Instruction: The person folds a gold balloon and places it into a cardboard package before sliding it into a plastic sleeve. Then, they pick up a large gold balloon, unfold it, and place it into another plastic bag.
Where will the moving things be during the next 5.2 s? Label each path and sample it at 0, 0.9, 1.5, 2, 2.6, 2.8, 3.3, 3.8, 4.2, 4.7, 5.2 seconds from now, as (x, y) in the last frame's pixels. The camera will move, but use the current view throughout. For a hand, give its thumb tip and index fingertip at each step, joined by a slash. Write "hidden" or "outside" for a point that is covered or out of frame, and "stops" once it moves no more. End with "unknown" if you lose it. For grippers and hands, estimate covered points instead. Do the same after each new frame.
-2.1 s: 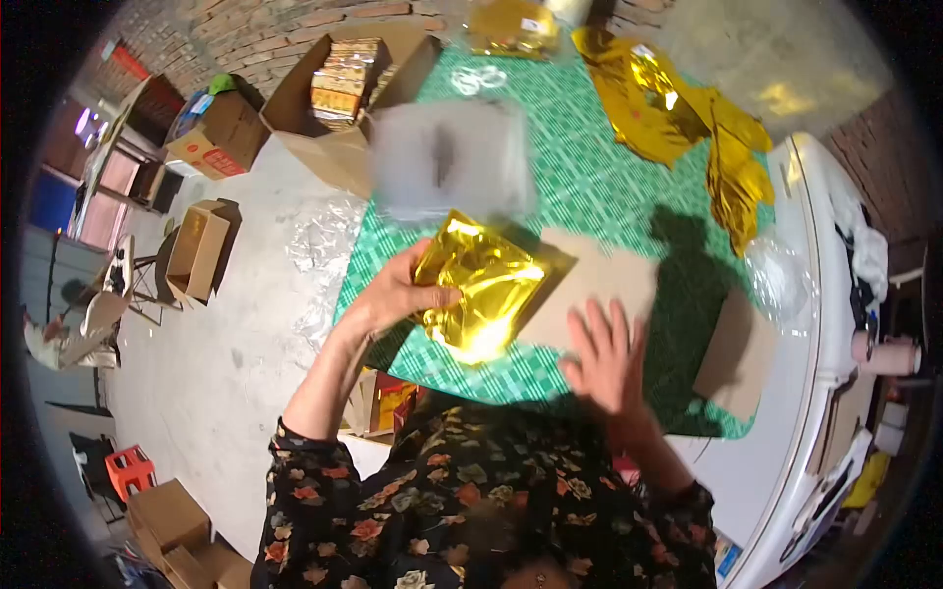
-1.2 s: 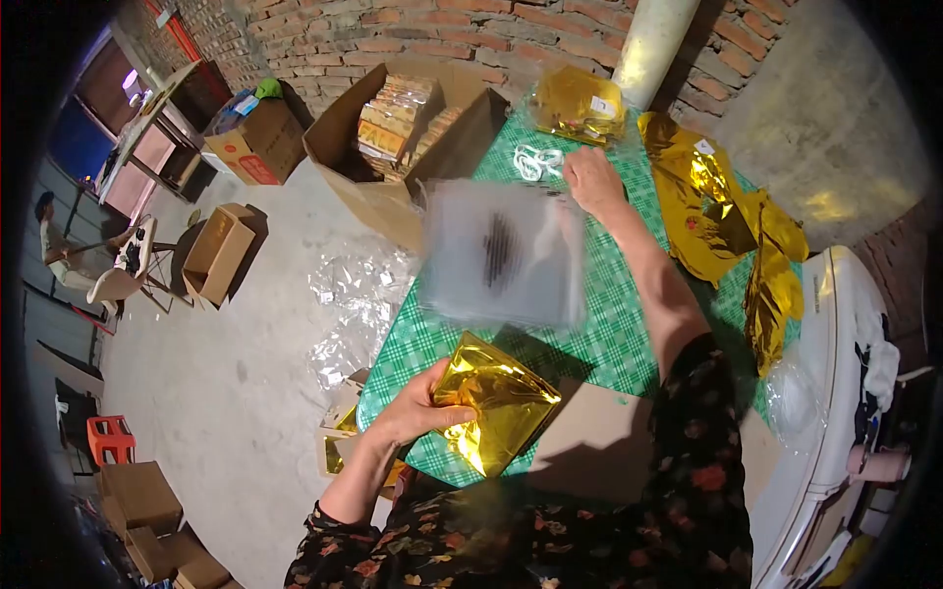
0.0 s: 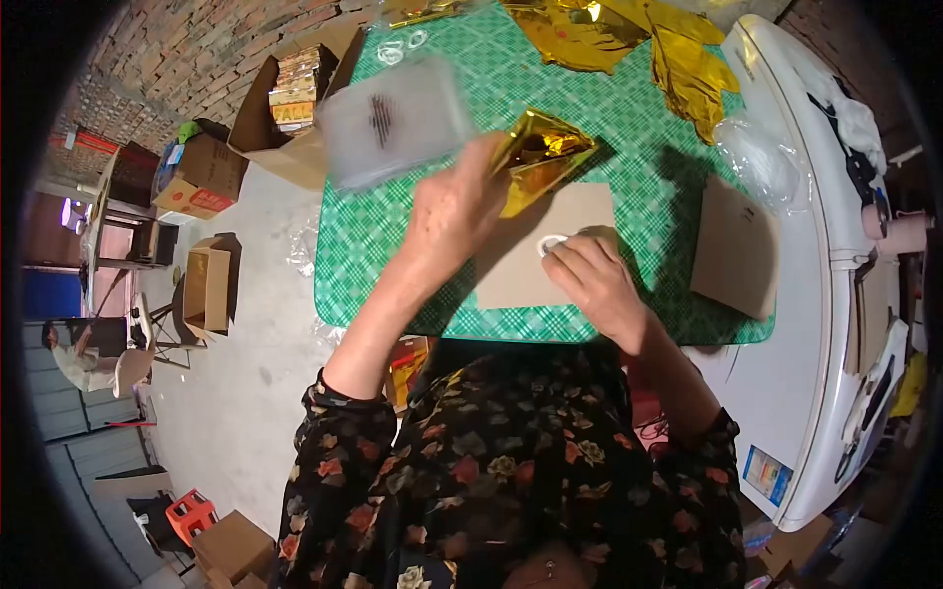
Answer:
folded gold foil balloon: (539, 159) (547, 249) (545, 248) (546, 246) (546, 242) (545, 242) (538, 237) (543, 242) (543, 248) (544, 245) (553, 246)
left hand: (501, 184)/(494, 143) (541, 283)/(559, 254) (550, 308)/(557, 262) (562, 259)/(567, 212) (563, 257)/(562, 207) (564, 257)/(562, 206) (555, 259)/(561, 206) (560, 254)/(551, 196) (519, 223)/(509, 172) (553, 250)/(551, 202) (552, 253)/(551, 204)
right hand: (563, 281)/(552, 260) (587, 276)/(577, 253) (576, 283)/(573, 262) (579, 274)/(574, 255) (595, 300)/(611, 263) (599, 303)/(610, 267) (532, 263)/(545, 193) (541, 248)/(569, 193) (556, 246)/(577, 195) (561, 243)/(580, 194) (591, 244)/(600, 198)

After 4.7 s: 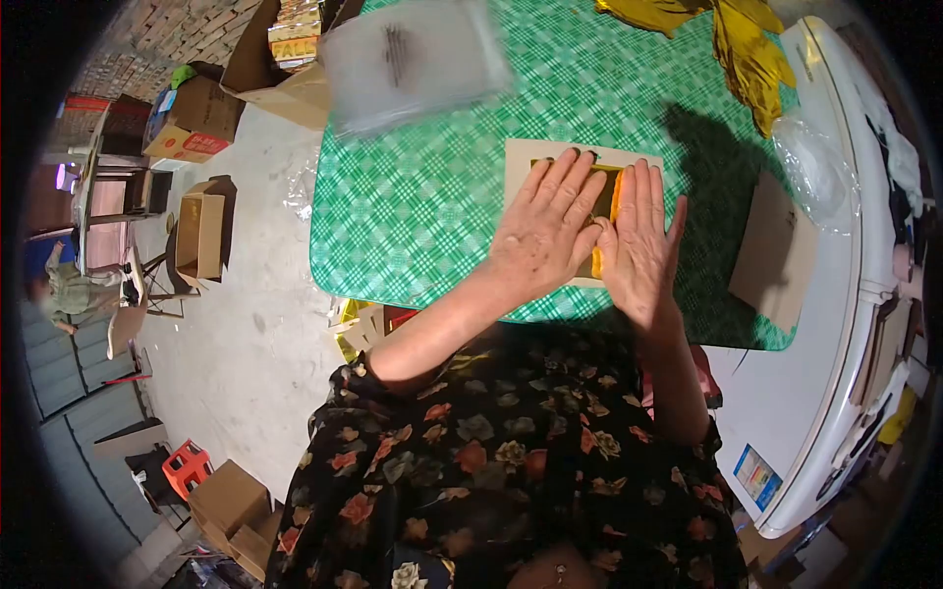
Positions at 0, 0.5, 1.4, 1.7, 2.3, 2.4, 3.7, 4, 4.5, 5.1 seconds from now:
folded gold foil balloon: (586, 221) (595, 222) (580, 217) (576, 216) (577, 216) (577, 216) (588, 213) (595, 216) (593, 221) (586, 296)
cardboard backing card with hang slot: (582, 215) (587, 218) (571, 213) (568, 212) (569, 211) (569, 211) (585, 212) (593, 214) (593, 218) (582, 290)
left hand: (597, 230)/(601, 173) (593, 231)/(598, 174) (502, 243)/(521, 208) (500, 243)/(521, 209) (512, 266)/(534, 223) (514, 268)/(536, 223) (598, 210)/(584, 136) (593, 190)/(569, 128) (612, 213)/(605, 153) (607, 290)/(598, 227)
right hand: (604, 220)/(633, 168) (637, 226)/(655, 176) (564, 222)/(565, 165) (562, 226)/(563, 168) (550, 232)/(555, 172) (549, 232)/(554, 173) (532, 263)/(559, 181) (544, 263)/(577, 172) (659, 244)/(676, 193) (579, 346)/(574, 330)

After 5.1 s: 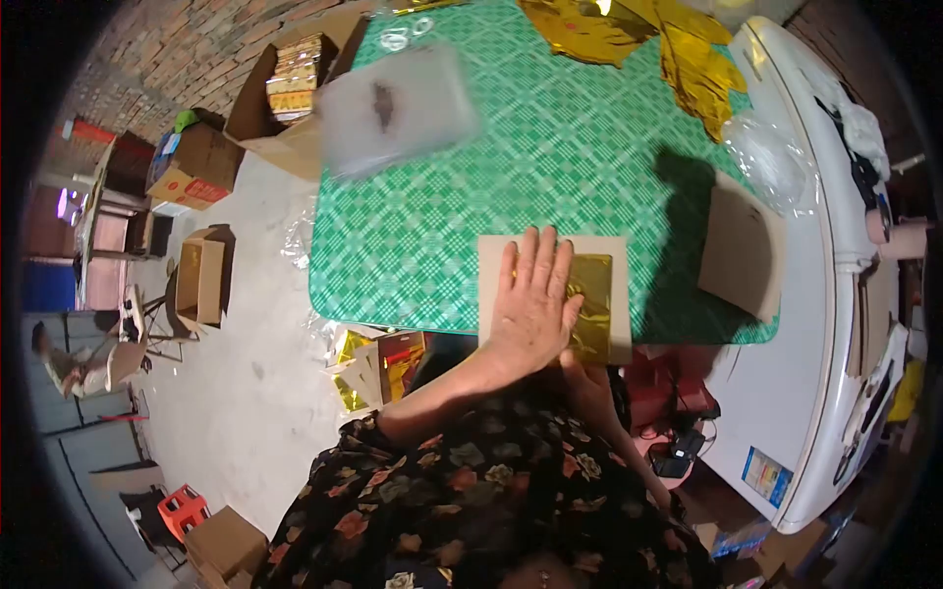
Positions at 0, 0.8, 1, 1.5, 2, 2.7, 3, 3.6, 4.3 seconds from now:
folded gold foil balloon: (560, 308) (569, 274) (570, 269) (581, 260) (615, 264) (597, 288) (603, 293) (603, 294) (615, 315)
cardboard backing card with hang slot: (556, 302) (566, 270) (567, 265) (580, 255) (617, 261) (599, 284) (606, 289) (606, 289) (617, 309)
clear plastic sleeve with printed warning: hidden (384, 108) (389, 108) (393, 108) (520, 153) (553, 191) stops
left hand: (577, 298)/(563, 241) (439, 113)/(414, 95) (439, 114)/(421, 105) (421, 106)/(419, 107) (530, 184)/(527, 180) (534, 233)/(533, 225) (542, 235)/(538, 232) (540, 244)/(540, 230) (554, 230)/(550, 220)
right hand: (559, 358)/(555, 346) (589, 322)/(592, 299) (588, 317)/(589, 295) (602, 298)/(593, 285) (624, 318)/(618, 302) (626, 313)/(608, 297) (631, 322)/(611, 312) (632, 324)/(616, 313) (647, 348)/(646, 329)

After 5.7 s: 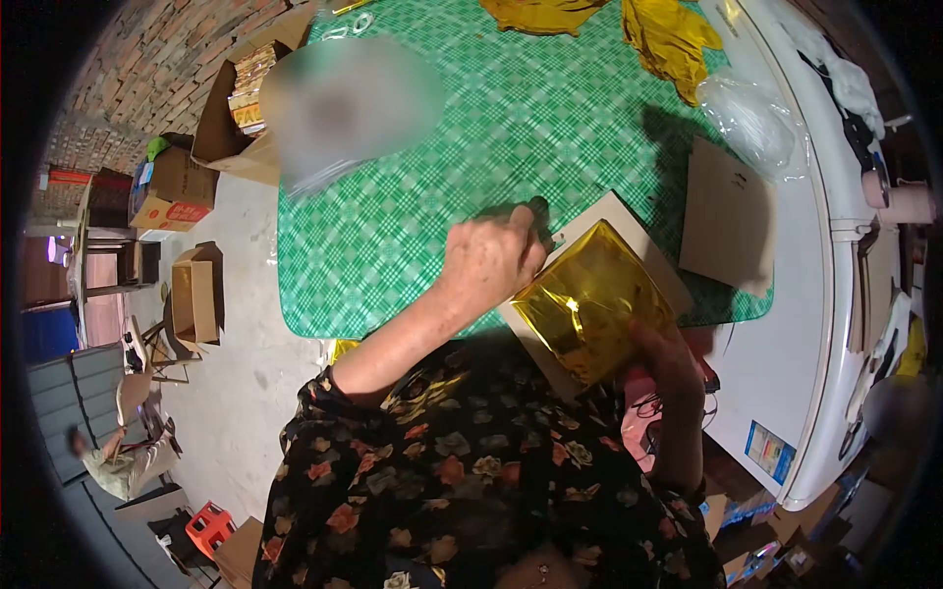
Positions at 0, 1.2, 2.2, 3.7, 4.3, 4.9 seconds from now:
folded gold foil balloon: (592, 303) (598, 289) (543, 261) (519, 240) (510, 331) (509, 347)
cardboard backing card with hang slot: (595, 296) (597, 283) (551, 253) (521, 231) (511, 322) (508, 336)
clear plastic sleeve with printed warning: (508, 191) (511, 182) (493, 166) (489, 127) (522, 220) (509, 240)
left hand: (530, 236)/(518, 232) (536, 223)/(527, 219) (506, 217)/(506, 197) (437, 216)/(439, 186) (461, 311)/(460, 267) (450, 353)/(459, 320)
right hand: (634, 323)/(624, 303) (641, 295)/(624, 283) (578, 286)/(571, 261) (554, 278)/(533, 256) (606, 325)/(591, 291) (588, 332)/(578, 335)

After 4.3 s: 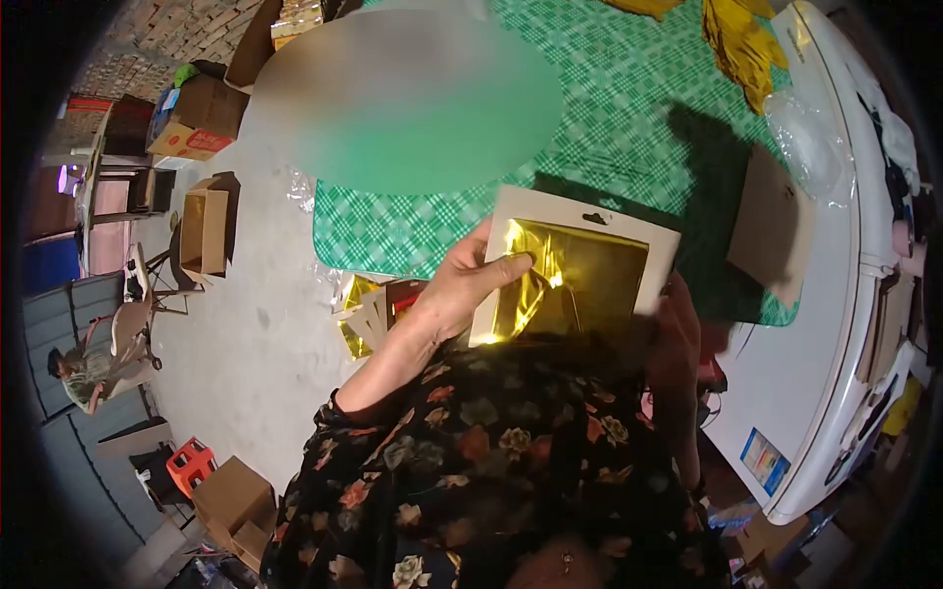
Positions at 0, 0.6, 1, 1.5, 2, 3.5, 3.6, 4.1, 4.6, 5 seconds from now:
folded gold foil balloon: (570, 289) (564, 306) (557, 293) (542, 270) (561, 227) (563, 232) (561, 232) (552, 216) (540, 207) (553, 250)
cardboard backing card with hang slot: (573, 280) (564, 294) (558, 283) (546, 261) (566, 220) (565, 226) (566, 226) (557, 210) (550, 200) (559, 243)
clear plastic sleeve with printed warning: (601, 180) (582, 197) (570, 189) (557, 162) (555, 119) (554, 126) (552, 127) (538, 110) (532, 97) (564, 148)
left hand: (527, 259)/(528, 215) (503, 302)/(515, 270) (502, 316)/(507, 285) (498, 306)/(496, 277) (514, 247)/(511, 230) (510, 256)/(515, 243) (508, 250)/(511, 240) (496, 241)/(501, 226) (482, 234)/(486, 213) (500, 266)/(502, 240)
right hand: (664, 299)/(651, 265) (644, 303)/(631, 305) (631, 325)/(625, 296) (626, 296)/(625, 302) (801, 148)/(802, 147) (654, 258)/(662, 259) (674, 418)/(677, 403) unknown

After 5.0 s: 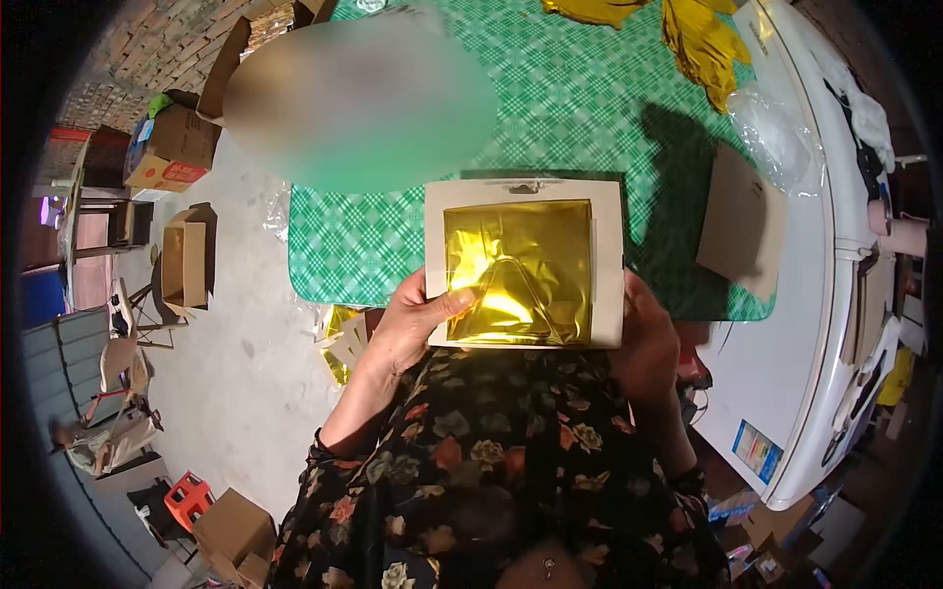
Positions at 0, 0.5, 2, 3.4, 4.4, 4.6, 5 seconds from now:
folded gold foil balloon: (519, 272) (518, 306) (522, 270) (521, 271) (524, 266) (524, 265) (522, 256)
cardboard backing card with hang slot: (525, 265) (520, 298) (524, 263) (523, 268) (526, 267) (524, 269) (522, 256)
clear plastic sleeve with printed warning: (523, 171) (527, 219) (528, 215) (525, 245) (527, 251) (526, 255) (522, 246)
left hand: (468, 292)/(470, 265) (444, 316)/(452, 289) (439, 310)/(449, 303) (449, 317)/(459, 306) (461, 321)/(466, 307) (462, 332)/(468, 306) (455, 317)/(464, 308)
right hand: (597, 312)/(593, 276) (598, 323)/(591, 329) (590, 317)/(572, 317) (571, 337)/(582, 299) (581, 339)/(581, 310) (582, 346)/(577, 321) (583, 323)/(574, 317)

